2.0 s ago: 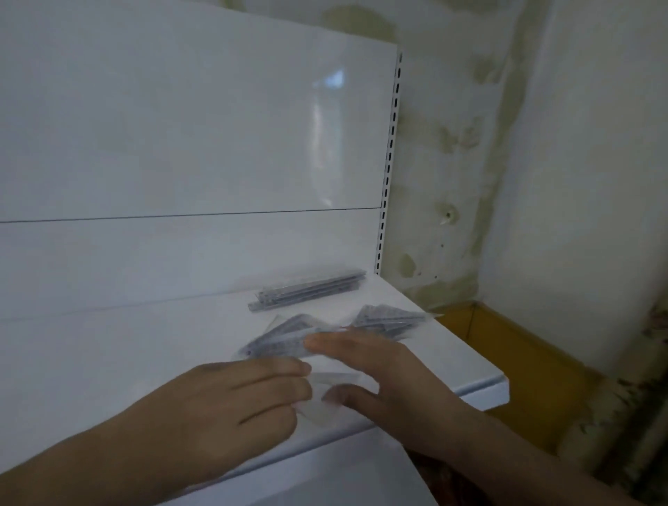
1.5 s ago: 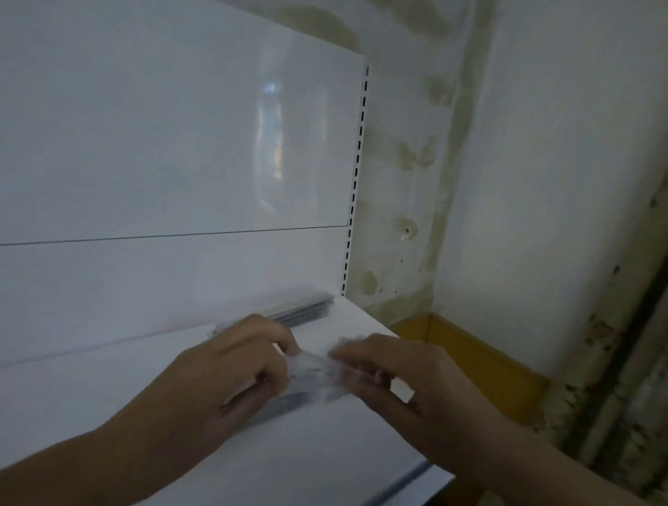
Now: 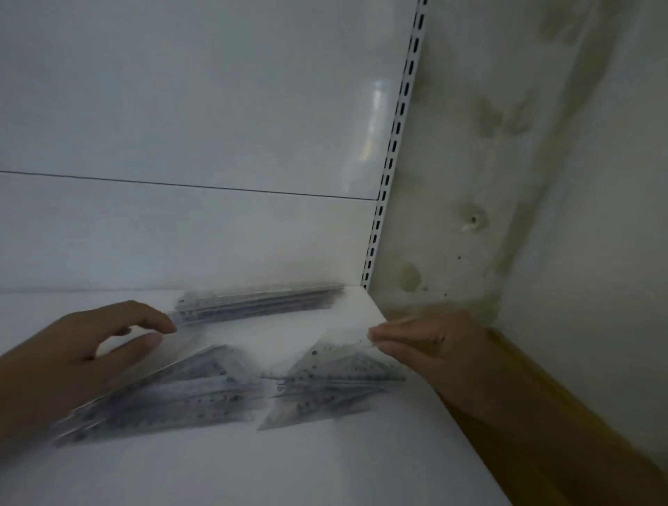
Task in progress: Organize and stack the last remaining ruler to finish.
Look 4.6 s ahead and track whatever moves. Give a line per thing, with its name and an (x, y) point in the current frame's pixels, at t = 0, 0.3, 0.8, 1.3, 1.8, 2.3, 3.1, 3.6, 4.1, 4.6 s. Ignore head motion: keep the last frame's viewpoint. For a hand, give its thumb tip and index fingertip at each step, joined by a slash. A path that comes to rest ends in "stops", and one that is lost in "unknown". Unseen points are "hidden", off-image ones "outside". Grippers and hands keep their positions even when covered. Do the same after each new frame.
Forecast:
clear plastic triangle ruler: (339, 349) (336, 361) (349, 355) (351, 359) (344, 363) (365, 369) (348, 288) (183, 313) (188, 328) (183, 326)
stack of isosceles triangle rulers: (332, 388) (332, 388) (347, 378) (350, 380) (340, 383) (353, 385) (334, 397) stops
right hand: (380, 344)/(368, 327) (386, 375)/(365, 324) (357, 403)/(350, 351) (378, 399)/(355, 354) (363, 404)/(349, 359) (390, 394)/(368, 368) (401, 285)/(405, 308) (214, 294)/(205, 326) (210, 263)/(214, 265) (210, 323)/(178, 316)

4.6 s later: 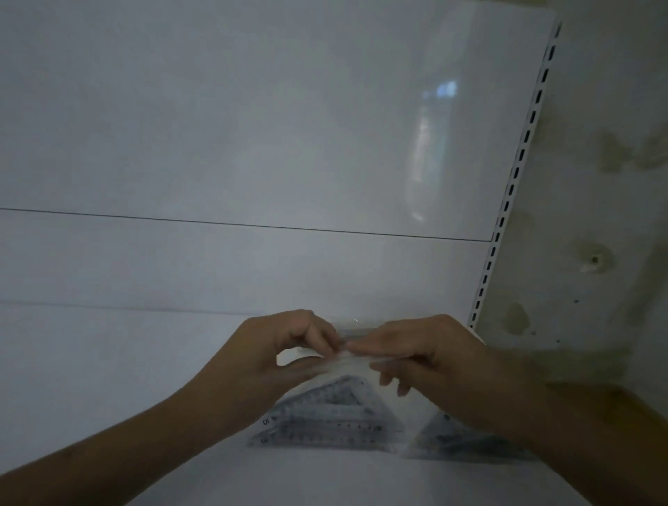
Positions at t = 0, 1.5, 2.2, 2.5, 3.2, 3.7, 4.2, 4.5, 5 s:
clear plastic triangle ruler: (353, 358) (323, 391) hidden hidden hidden hidden hidden hidden hidden
stack of long triangle rulers: (329, 419) (322, 413) (312, 413) (314, 410) (316, 412) (308, 449) (289, 447) (277, 420) (327, 406)
left hand: (338, 356)/(334, 359) (307, 432)/(274, 407) (290, 427)/(264, 403) (305, 453)/(273, 408) (299, 439)/(285, 403) (258, 460)/(286, 417) (251, 443)/(264, 421) (253, 433)/(262, 407) (319, 413)/(309, 388)
right hand: (371, 358)/(343, 348) (336, 429)/(367, 397) (349, 387)/(337, 365) (339, 421)/(337, 364) (327, 385)/(328, 353) (338, 410)/(314, 383) (357, 373)/(327, 375) (376, 376)/(336, 395) (381, 370)/(349, 372)

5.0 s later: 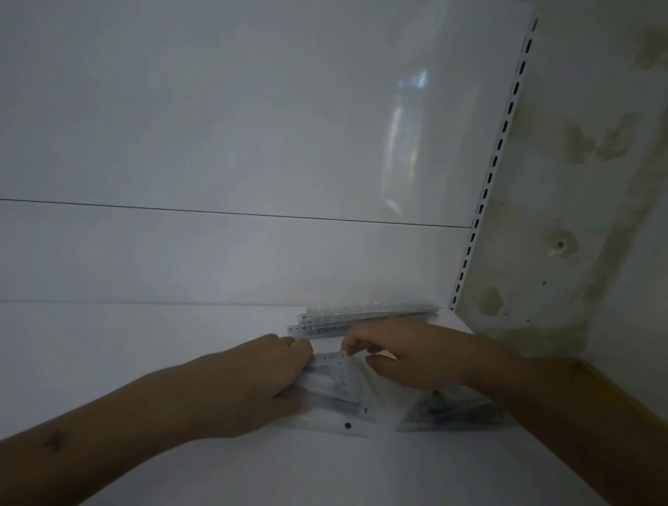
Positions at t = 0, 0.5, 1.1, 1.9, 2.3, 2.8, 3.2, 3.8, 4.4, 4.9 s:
stack of long triangle rulers: (324, 388) (322, 391) (322, 391) (314, 390) (312, 393) (315, 388) (293, 404) stops
left hand: (317, 395)/(305, 372) (325, 432)/(308, 375) (329, 418)/(318, 387) (279, 425)/(260, 395) (263, 422)/(238, 389) (256, 415)/(232, 392) (434, 424)/(387, 368) (441, 425)/(413, 393) (408, 419)/(386, 417) (443, 406)/(382, 387)
right hand: (373, 352)/(342, 356) (346, 440)/(354, 373) (326, 419)/(347, 393) (340, 420)/(370, 382) (340, 422)/(388, 396) (348, 425)/(377, 401) (515, 430)/(501, 359) (482, 428)/(470, 387) (486, 416)/(503, 391) (506, 370)/(493, 350)

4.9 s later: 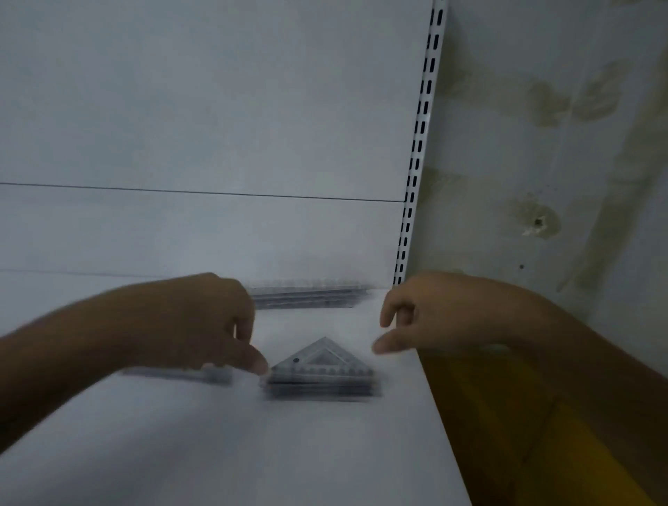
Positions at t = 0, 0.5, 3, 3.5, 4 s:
stack of straight clear rulers: (297, 295) (293, 295) (287, 301) (286, 305) (280, 299)
left hand: (273, 372)/(233, 352) (248, 311)/(237, 293) (225, 317)/(223, 295) unknown
right hand: (368, 344)/(382, 327) (342, 257)/(361, 296) (327, 314)/(334, 295) (348, 322)/(360, 311) (339, 317)/(345, 283)

